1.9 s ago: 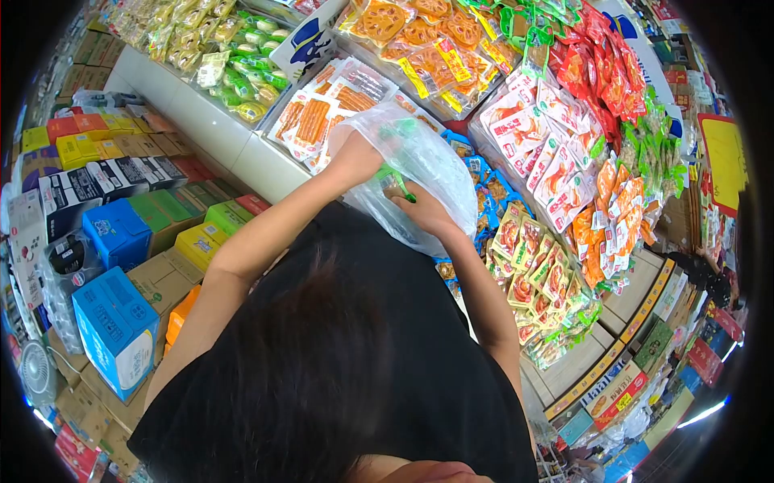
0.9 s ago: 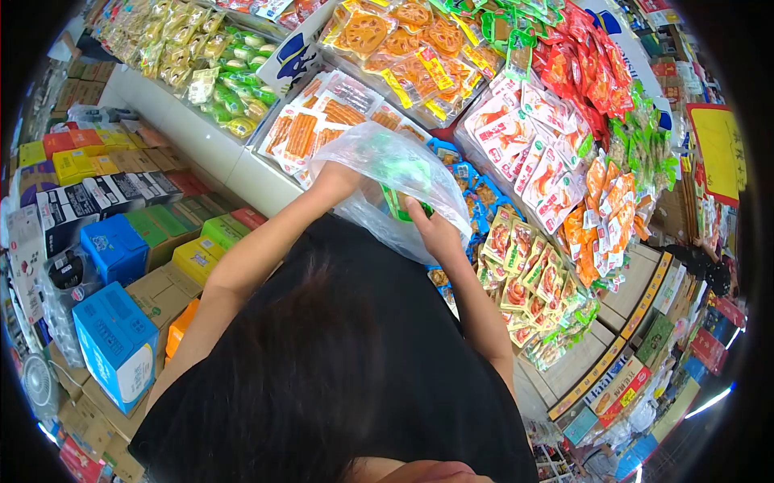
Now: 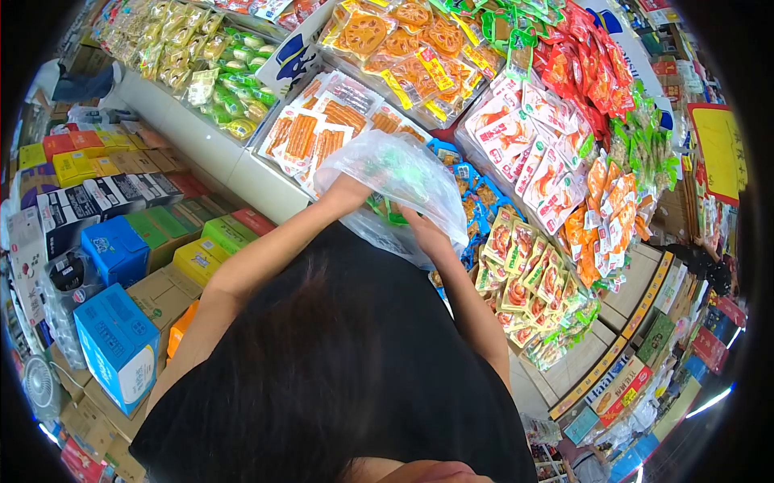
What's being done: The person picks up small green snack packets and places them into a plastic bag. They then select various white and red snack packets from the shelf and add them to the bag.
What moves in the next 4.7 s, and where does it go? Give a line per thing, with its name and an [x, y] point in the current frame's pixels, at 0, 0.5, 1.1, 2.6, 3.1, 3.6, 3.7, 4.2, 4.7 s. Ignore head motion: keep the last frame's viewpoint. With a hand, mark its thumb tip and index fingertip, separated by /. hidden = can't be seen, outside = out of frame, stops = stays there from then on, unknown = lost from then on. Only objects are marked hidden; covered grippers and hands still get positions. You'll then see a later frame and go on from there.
left hand: [387, 175]/[382, 158] [381, 179]/[380, 161] [387, 186]/[384, 165] [399, 186]/[394, 167] [393, 194]/[391, 176] stops
right hand: [399, 204]/[404, 188] [399, 204]/[406, 188] [395, 206]/[402, 187] [407, 196]/[418, 178] [393, 206]/[401, 187] stops

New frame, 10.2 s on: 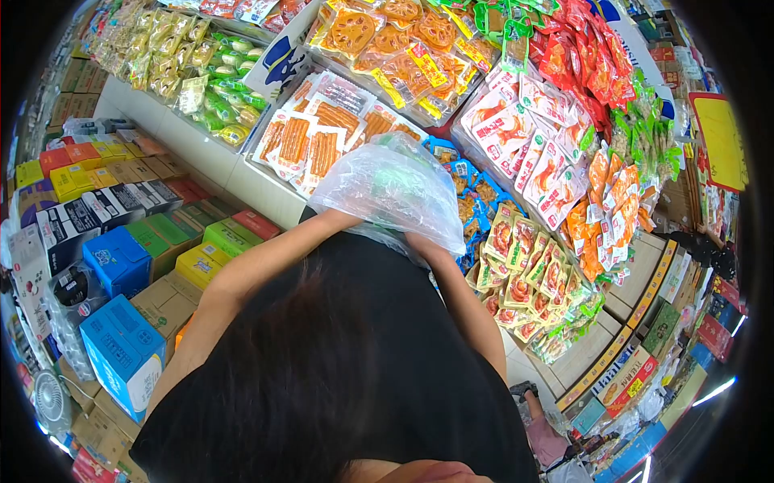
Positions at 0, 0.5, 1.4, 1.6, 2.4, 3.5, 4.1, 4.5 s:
translucent white plastic bag: [391, 194] [391, 195] [390, 195] [390, 195] [391, 198] [417, 199] [449, 221] [394, 193]
bunch of small green snack packets: [393, 190] [393, 190] [393, 190] [393, 190] [392, 194] [383, 214] [367, 209] [360, 192]
right hand: [396, 208]/[400, 197] [397, 208]/[400, 198] [397, 208]/[402, 199] [395, 208]/[402, 197] [397, 214]/[403, 203] [445, 190]/[450, 153] [476, 235]/[485, 181] [406, 196]/[406, 176]

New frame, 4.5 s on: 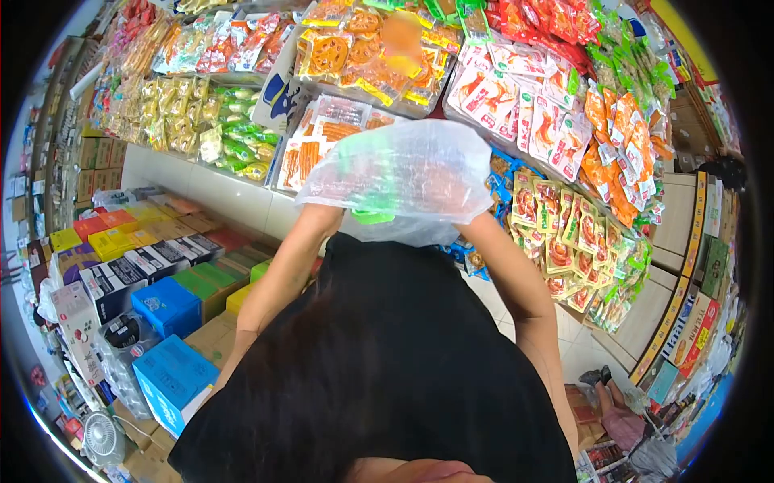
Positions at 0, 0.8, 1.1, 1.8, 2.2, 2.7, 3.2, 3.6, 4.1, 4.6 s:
translucent white plastic bag: [402, 179] [394, 178] [387, 175] [370, 135] [368, 134] [358, 128] [371, 125] [382, 127] [391, 128] [384, 124]
bunch of small green snack packets: [369, 184] [362, 180] [356, 174] [335, 173] [337, 182] [297, 183] outside outside stops
left hand: [363, 167]/[364, 150] [364, 167]/[375, 156] [355, 149]/[372, 143] [323, 138]/[337, 140] [336, 154]/[333, 169] [303, 161]/[323, 171] outside outside outside [308, 104]/[321, 90]
right hand: [413, 179]/[409, 162] [409, 174]/[416, 159] [391, 178]/[399, 167] [345, 175]/[356, 179] [347, 175]/[352, 190] [360, 177]/[370, 159] [407, 147]/[410, 134] [416, 156]/[416, 149] [416, 155]/[418, 149] [361, 164]/[371, 152]

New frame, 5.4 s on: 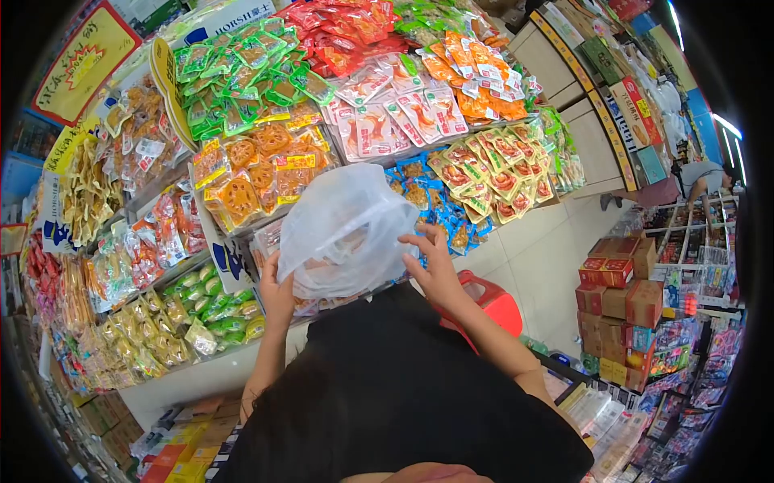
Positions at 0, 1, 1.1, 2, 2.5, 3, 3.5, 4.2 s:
translucent white plastic bag: [346, 232] [502, 183] [502, 189] [461, 190] [432, 206] stops
left hand: [293, 269]/[281, 249] [456, 237]/[417, 207] [464, 240]/[428, 214] [454, 191]/[453, 166] [423, 199]/[406, 172] [406, 154]/[392, 140] [392, 125]/[344, 117] [395, 127]/[344, 114]
right hand: [406, 258]/[403, 240] [560, 166]/[547, 159] [558, 166]/[545, 161] [467, 189]/[454, 166] [444, 171]/[431, 153] [466, 117]/[461, 104] [446, 117]/[448, 96] [438, 120]/[443, 92]

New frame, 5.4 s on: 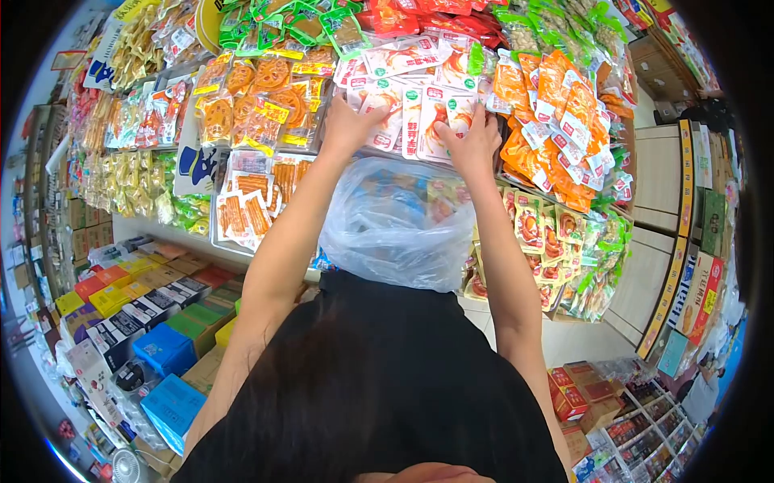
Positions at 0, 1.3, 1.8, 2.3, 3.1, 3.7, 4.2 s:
stack of white and red snack packets: [414, 118] [414, 120] [414, 119] [412, 116] [405, 140] [386, 214] [386, 225]
left hand: [379, 110]/[349, 93] [374, 100]/[335, 93] [378, 97]/[375, 95] [386, 99]/[390, 100] [377, 135]/[382, 128] [362, 215]/[368, 196] [365, 226]/[356, 206]
right hand: [436, 129]/[482, 105] [437, 132]/[483, 103] [440, 130]/[481, 104] [433, 126]/[474, 102] [437, 141]/[468, 114] [410, 215]/[451, 176] [411, 246]/[452, 198]

